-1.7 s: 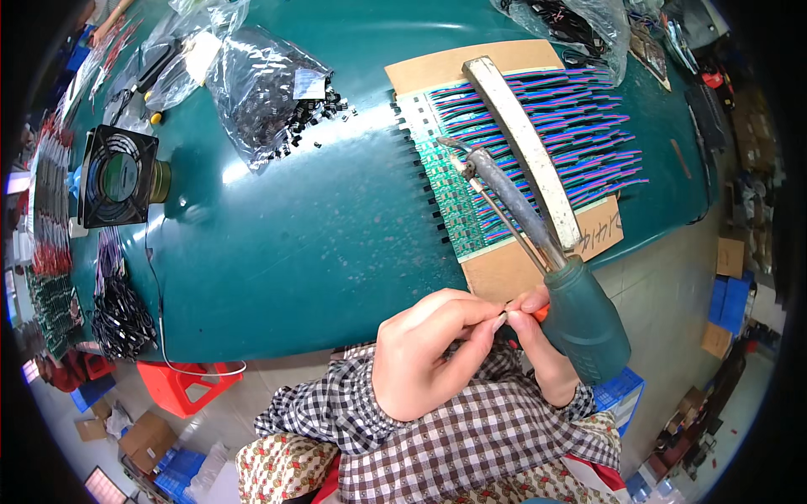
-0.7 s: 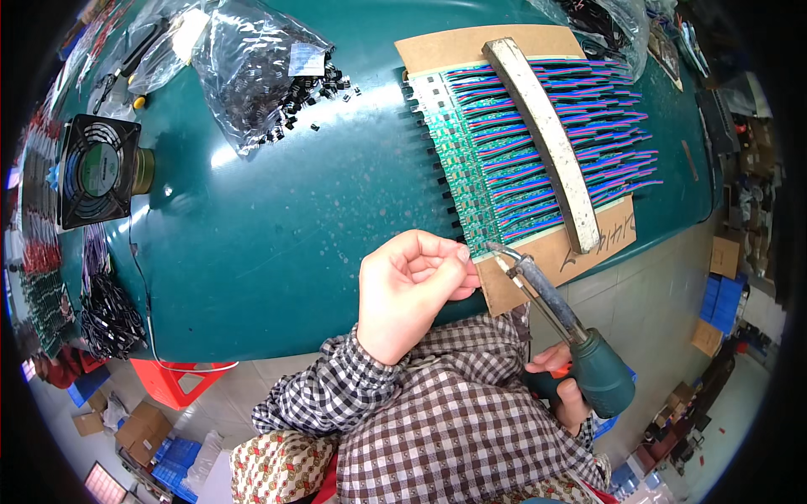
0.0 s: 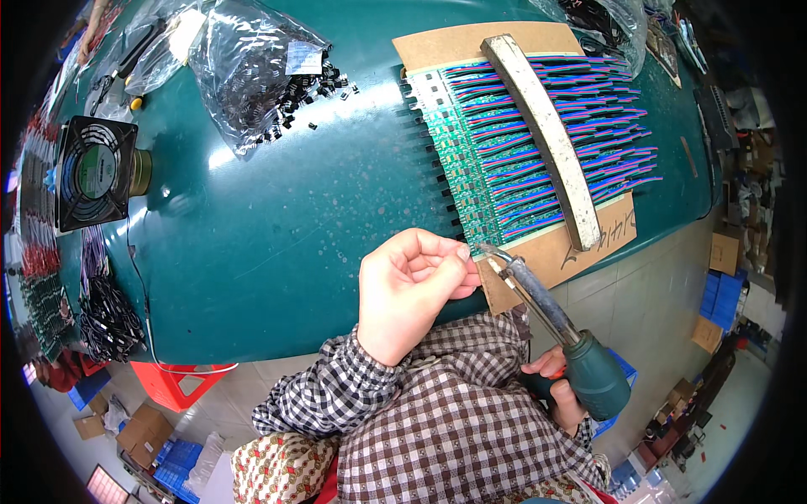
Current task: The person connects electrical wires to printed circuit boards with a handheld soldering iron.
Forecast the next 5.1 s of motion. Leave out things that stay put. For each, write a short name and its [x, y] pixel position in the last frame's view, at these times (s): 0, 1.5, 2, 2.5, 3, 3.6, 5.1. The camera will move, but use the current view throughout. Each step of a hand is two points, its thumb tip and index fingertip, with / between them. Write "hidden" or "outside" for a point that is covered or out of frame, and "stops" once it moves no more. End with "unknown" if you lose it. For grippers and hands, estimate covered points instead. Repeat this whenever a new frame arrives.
green soldering gun: [585, 355] [581, 356] [586, 352] [590, 348] [625, 327] [683, 248] [701, 237]
left hand: [462, 248]/[460, 251] [460, 249]/[459, 252] [461, 247]/[459, 251] [461, 252]/[458, 252] [464, 272]/[448, 242] [537, 74]/[532, 45] outside
right hand: [556, 386]/[547, 362] [556, 387]/[543, 363] [560, 382]/[545, 362] [565, 379]/[550, 360] [607, 360]/[586, 334] [683, 263]/[664, 248] [699, 249]/[682, 233]

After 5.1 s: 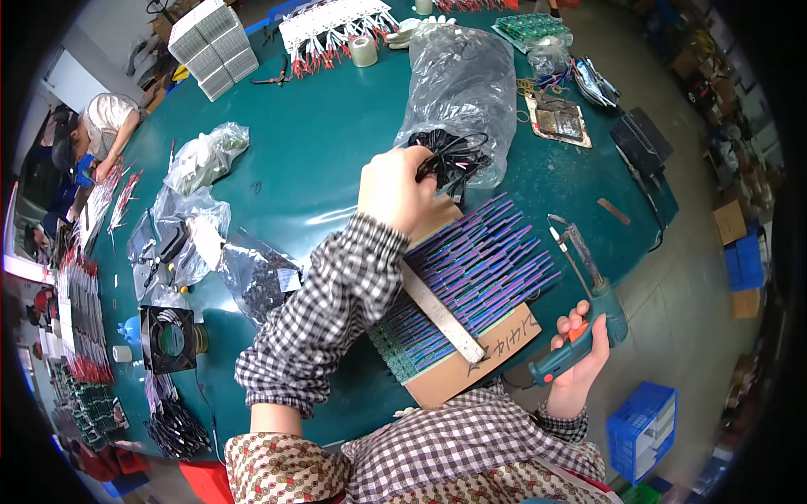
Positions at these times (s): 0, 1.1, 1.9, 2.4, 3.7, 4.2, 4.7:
green soldering gun: [604, 302] [596, 265] [610, 211] [554, 216] [454, 285] [454, 299] [433, 297]
bunch of black cables: [446, 156] [429, 257] [456, 264] [435, 244] stops
coiled black cable: hidden hidden [497, 252] [461, 295] [387, 356] [391, 358] [378, 344]
left hand: [429, 178]/[425, 161] [401, 244]/[399, 219] [516, 324]/[497, 274] [464, 355]/[440, 281] [392, 355]/[384, 350] [403, 368]/[384, 344] [388, 349]/[387, 338]
right hand: [604, 314]/[583, 308] [593, 286]/[572, 267] [553, 249]/[579, 211] [499, 277]/[516, 223] [416, 333]/[424, 297] [418, 342]/[422, 320] [405, 342]/[407, 317]

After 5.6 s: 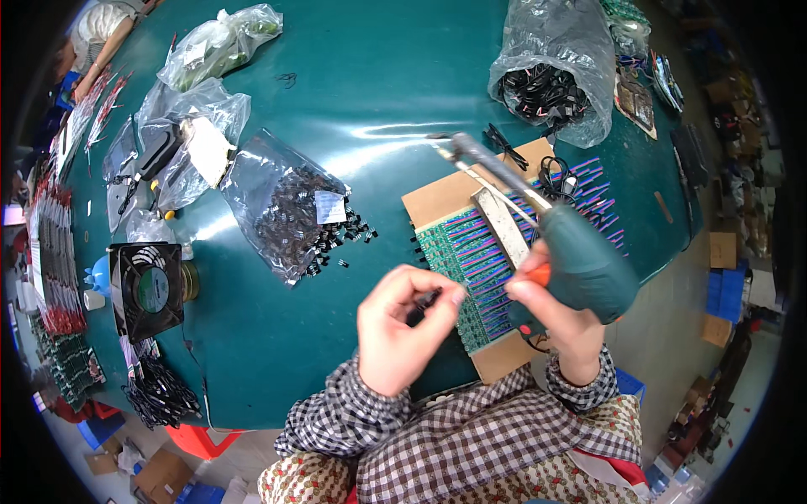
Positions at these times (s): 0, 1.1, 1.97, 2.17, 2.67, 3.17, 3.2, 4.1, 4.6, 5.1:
green soldering gun: [569, 236] [554, 317] [550, 312] [550, 311] [559, 307] [559, 315] [558, 315] [552, 318] [544, 321] [541, 321]
coiled black cable: [422, 306] [395, 232] [394, 232] [394, 232] [395, 247] [401, 257] stops
left hand: [454, 294]/[451, 289] [416, 238]/[411, 236] unknown
right hand: [519, 290]/[530, 253] [525, 350]/[523, 338] [520, 345]/[519, 336] [522, 343]/[520, 338] [542, 338]/[532, 303] [537, 348]/[529, 324] [536, 348]/[528, 327] [525, 350]/[522, 343] [518, 352]/[516, 345] [516, 353]/[515, 340]

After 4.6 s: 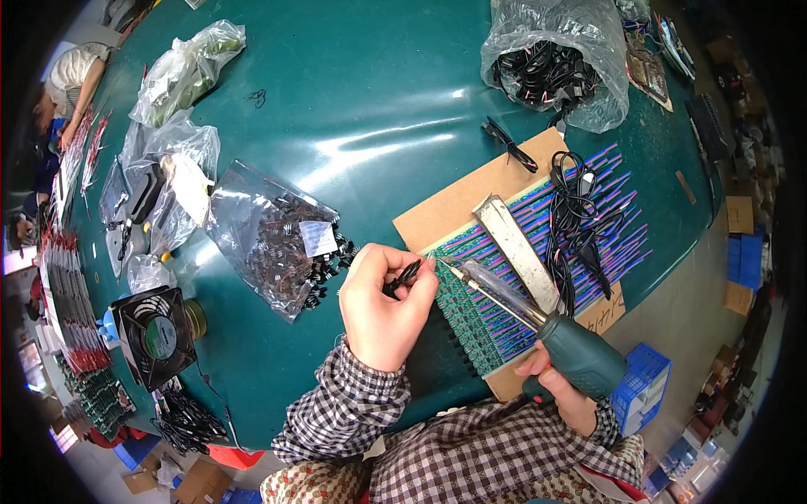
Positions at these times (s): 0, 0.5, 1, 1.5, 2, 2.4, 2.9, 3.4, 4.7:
green soldering gun: [564, 339] [560, 339] [569, 339] [660, 321] [692, 306] [642, 268] [653, 300] [634, 271] [607, 293]
coiled black cable: [509, 145] [509, 145] [509, 145] [509, 145] [515, 149] [538, 324] [516, 355] [517, 361] [491, 362]
left hand: [425, 265]/[413, 271] [427, 265]/[415, 272] [426, 268]/[411, 274] [416, 279]/[407, 249] [530, 170]/[535, 149] [542, 353]/[539, 336] [533, 355]/[534, 338] [531, 377]/[535, 361] [514, 346]/[509, 340]
right hand: [535, 374]/[532, 365] [533, 374]/[532, 359] [541, 373]/[536, 370] [648, 357]/[622, 321] [685, 335]/[665, 302] [565, 332]/[592, 277] [575, 347]/[588, 328] [566, 332]/[585, 289] [538, 341]/[558, 318]

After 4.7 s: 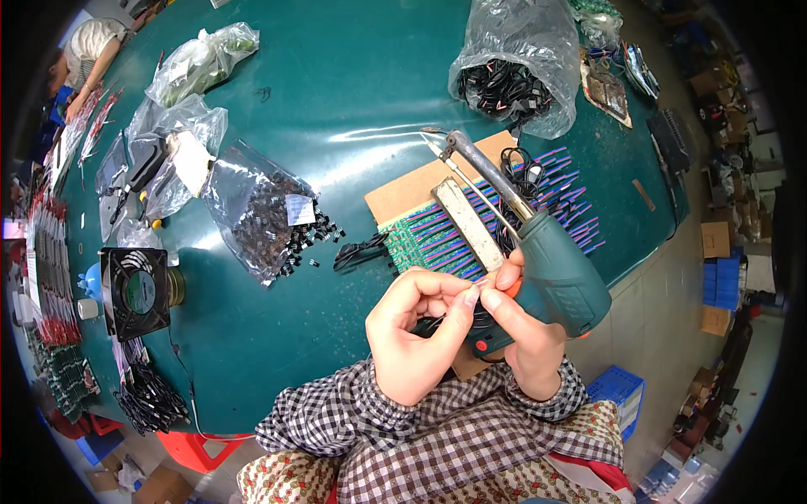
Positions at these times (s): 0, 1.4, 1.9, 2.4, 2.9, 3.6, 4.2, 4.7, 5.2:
green soldering gun: [549, 247] [556, 297] [537, 323] [526, 325] [528, 323] [531, 322] [526, 330] [531, 329] [563, 317]
coiled black cable: [448, 323] [372, 262] stops
left hand: [466, 297]/[462, 291] [390, 245]/[381, 244] stops
right hand: [489, 294]/[505, 271] [519, 329]/[522, 306] [497, 356]/[504, 330] [486, 357]/[494, 335] [492, 353]/[499, 328] [495, 355]/[498, 337] [486, 365]/[495, 338] [491, 362]/[503, 329] [538, 351]/[523, 320]

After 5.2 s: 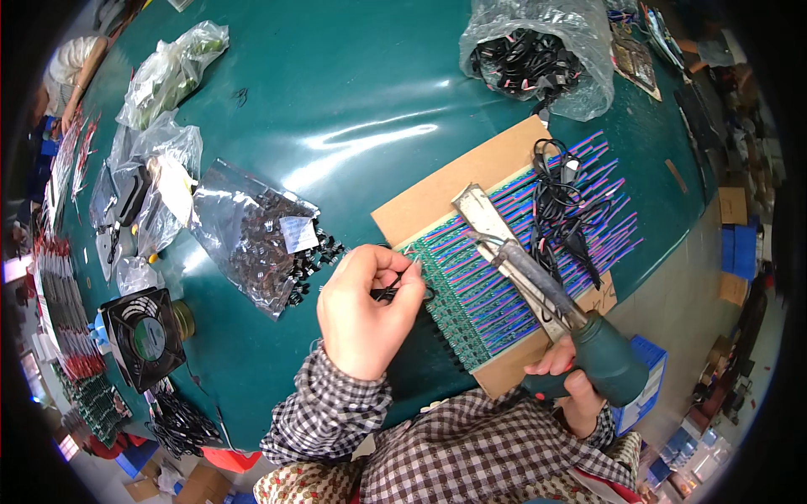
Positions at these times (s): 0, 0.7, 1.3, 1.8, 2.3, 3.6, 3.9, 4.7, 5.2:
green soldering gun: [598, 340] [679, 309] [704, 303] [610, 273] [594, 267] [585, 332] [574, 345] [562, 341] [572, 341]
coiled black cable: hidden [555, 295] [534, 276] [523, 342] [504, 342] [395, 293] [395, 295] stops
left hand: [410, 270]/[398, 270] [545, 242]/[541, 232] [573, 282]/[567, 262] [515, 353]/[513, 339] [506, 351]/[499, 343] [415, 274]/[403, 276] [415, 279]/[401, 281] stops
right hand: [569, 380]/[555, 341] [672, 328]/[651, 294] [693, 330]/[674, 285] [537, 328]/[548, 300] [518, 332]/[536, 288] [556, 369]/[548, 340] [536, 384]/[542, 356] [527, 381]/[534, 348] [542, 380]/[533, 346]

